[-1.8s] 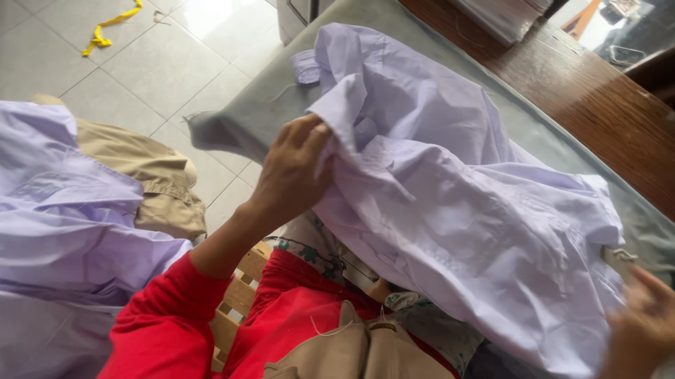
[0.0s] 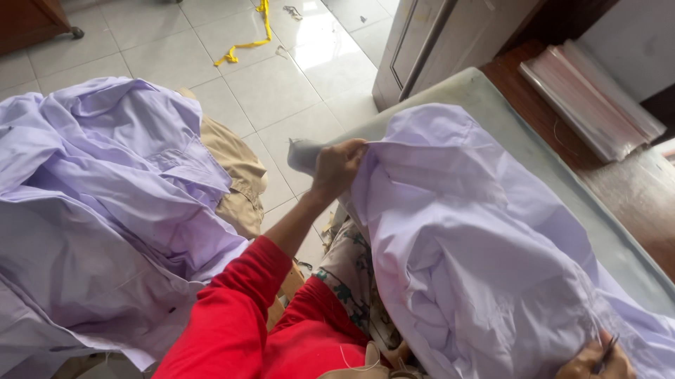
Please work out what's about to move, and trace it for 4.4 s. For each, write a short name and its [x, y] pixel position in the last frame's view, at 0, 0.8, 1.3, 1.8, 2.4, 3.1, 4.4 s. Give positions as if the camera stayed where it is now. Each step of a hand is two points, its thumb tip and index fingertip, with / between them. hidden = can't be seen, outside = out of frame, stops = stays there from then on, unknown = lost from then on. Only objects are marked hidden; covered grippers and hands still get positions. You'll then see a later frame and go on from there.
lavender short-sleeved shirt: [490, 258] [502, 278] [499, 288] [522, 300] [505, 276] [512, 276] [491, 261]
black thread snips: [605, 354] [632, 377] [511, 325] [506, 317] [549, 280] [558, 279] [486, 283]
left hand: [369, 152]/[374, 147] [392, 109]/[394, 112] [446, 193]/[408, 180] [509, 146]/[485, 152] [427, 199]/[440, 176] [442, 195]/[446, 171] [397, 243]/[411, 233]
right hand: [599, 338]/[607, 336] [630, 372]/[624, 366] [512, 315]/[519, 306] [508, 313]/[540, 300] [545, 285]/[570, 276] [555, 281]/[577, 272] [472, 282]/[474, 267]

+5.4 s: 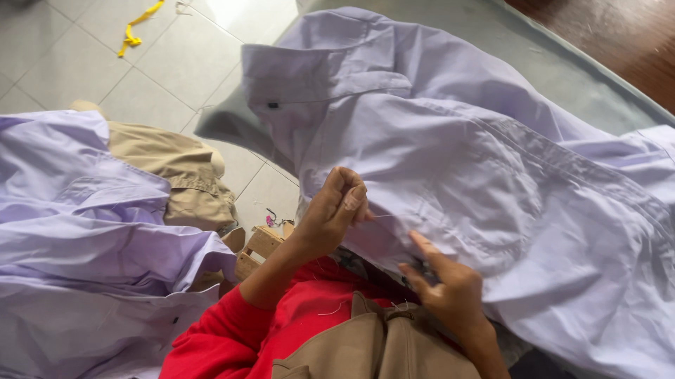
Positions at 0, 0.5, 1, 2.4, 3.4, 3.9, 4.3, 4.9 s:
black thread snips: [426, 272] [438, 239] [426, 227] [552, 270] [550, 259] [549, 258] [554, 257] [553, 263]
left hand: [363, 199]/[360, 205] [397, 231]/[398, 229] [409, 241]/[409, 238] [264, 160]/[274, 168] [512, 233]/[524, 183] [517, 194]/[515, 189] [486, 243]/[486, 246] [406, 229]/[405, 236]
right hand: [409, 273]/[416, 240] [439, 256]/[444, 230] [429, 244]/[430, 224] [546, 261]/[547, 243] [542, 254]/[541, 245] [541, 257]/[538, 248] [544, 252]/[548, 242] [543, 263]/[544, 251]

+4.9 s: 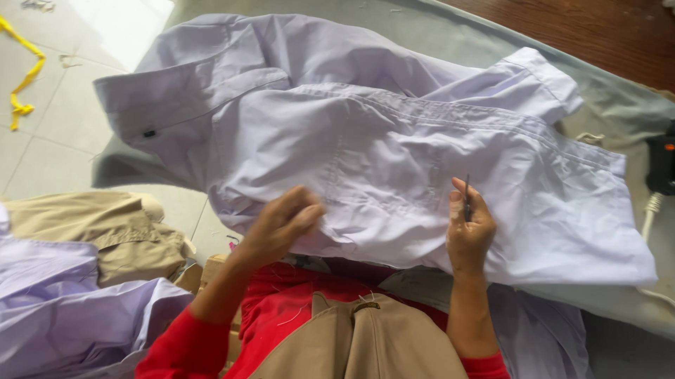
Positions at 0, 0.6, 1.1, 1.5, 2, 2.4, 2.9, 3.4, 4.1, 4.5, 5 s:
lavender short-sleeved shirt: [369, 147] [369, 147] [382, 150] [366, 150] [349, 150] [352, 151] [341, 143] [337, 150] [345, 144] stops
black thread snips: [466, 199] [471, 212] [650, 308] [644, 307] [640, 262] [652, 237] [508, 167] [586, 92] [417, 251] [493, 283] [420, 212]
left hand: [316, 212]/[320, 218] [246, 199]/[248, 183] [279, 171]/[269, 176] unknown
right hand: [457, 201]/[458, 190] [467, 215]/[463, 203] [634, 298]/[652, 298] [629, 302]/[637, 290] [604, 255]/[604, 259] [622, 225]/[618, 205] [484, 172]/[484, 178] [560, 93]/[569, 99] [427, 253]/[411, 239] [460, 265]/[464, 258] [401, 212]/[402, 208]

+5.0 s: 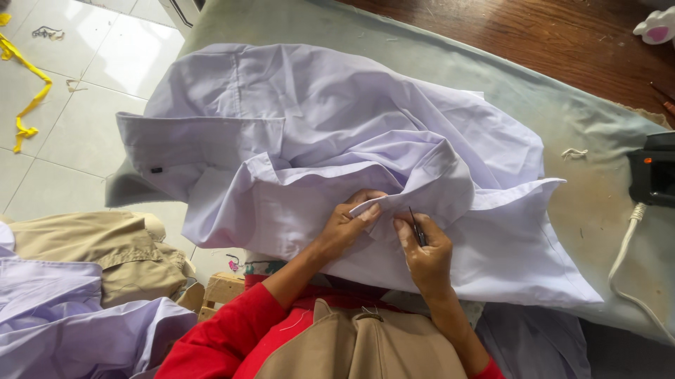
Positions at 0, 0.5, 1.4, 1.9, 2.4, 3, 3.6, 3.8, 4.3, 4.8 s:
lavender short-sleeved shirt: [348, 168] [345, 171] [365, 170] [360, 168] [344, 126] [394, 123] [409, 136] stops
black thread snips: [417, 228] [395, 214] [491, 234] hidden hidden [463, 192] [398, 235] [377, 224] [422, 241] [415, 219]
left hand: [378, 213]/[390, 214] [374, 209]/[384, 198] [350, 224]/[356, 219] [240, 156]/[245, 153] outside [341, 192]/[321, 191] [358, 200]/[357, 208] [363, 205]/[359, 212] [375, 211]/[377, 210] [383, 228]/[378, 235]
right hand: [399, 229]/[400, 225] [390, 220]/[399, 220] [476, 221]/[466, 222] [586, 223]/[568, 213] [434, 115]/[461, 126] [445, 203]/[438, 192] [382, 226]/[388, 221] [372, 220]/[372, 216] [406, 241]/[399, 247] [394, 224]/[394, 228]

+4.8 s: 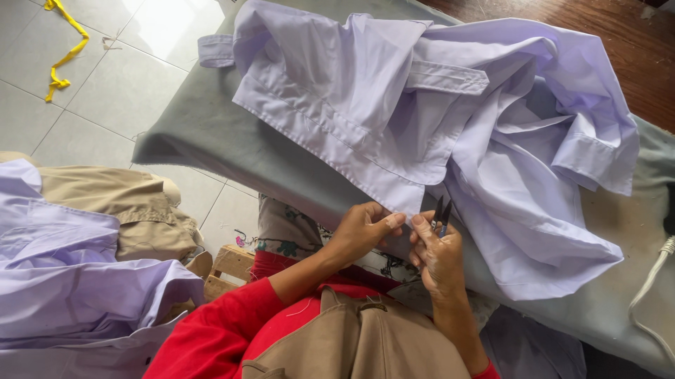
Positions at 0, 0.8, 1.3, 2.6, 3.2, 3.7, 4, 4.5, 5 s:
lavender short-sleeved shirt: [448, 137] [442, 137] [434, 143] [426, 149] [429, 148] [419, 151] [422, 145] [427, 143] [429, 144]
black thread snips: [440, 218] [445, 227] [478, 247] [377, 209] [384, 202] [370, 178] [356, 172] [357, 167] [361, 183]
left hand: [408, 222]/[400, 229] [350, 230]/[358, 232] [342, 186]/[352, 191] [345, 195]/[349, 196] [349, 203]/[350, 206] [341, 196]/[339, 216] [324, 186]/[332, 190] [326, 180]/[328, 175] [329, 183]/[332, 179]
right hand: [417, 219]/[417, 224] [422, 234]/[427, 236] [454, 244]/[460, 240] [370, 218]/[380, 208] [360, 213]/[371, 196] [347, 184]/[348, 183] [340, 183]/[341, 189] [343, 166]/[343, 170] [354, 195]/[367, 186]

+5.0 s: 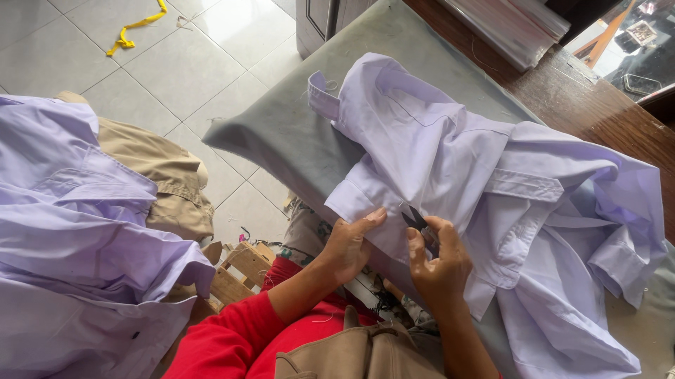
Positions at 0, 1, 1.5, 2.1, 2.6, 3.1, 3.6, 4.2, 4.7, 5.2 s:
lavender short-sleeved shirt: [496, 211] [485, 202] [486, 208] [486, 208] [491, 209] [489, 201] [489, 216] [494, 201] [466, 192] [470, 195]
black thread snips: [421, 226] [419, 270] [440, 244] [439, 247] [446, 244] [478, 248] [469, 225] [544, 280] [612, 329] [541, 304]
left hand: [389, 217]/[390, 214] [326, 170]/[332, 141] [410, 233]/[396, 213] [400, 235]/[389, 219] [423, 233]/[410, 221] [401, 255]/[409, 253] [367, 230]/[381, 237] [333, 166]/[339, 164] [310, 144]/[316, 148] [305, 137]/[311, 148]
right hand: [413, 235]/[425, 231] [398, 269]/[395, 288] [418, 237]/[421, 234] [429, 259]/[429, 253] [437, 247]/[441, 243] [461, 241]/[454, 245] [454, 225]/[448, 206] [535, 222]/[533, 199] [567, 329]/[580, 301] [515, 301]/[514, 295]

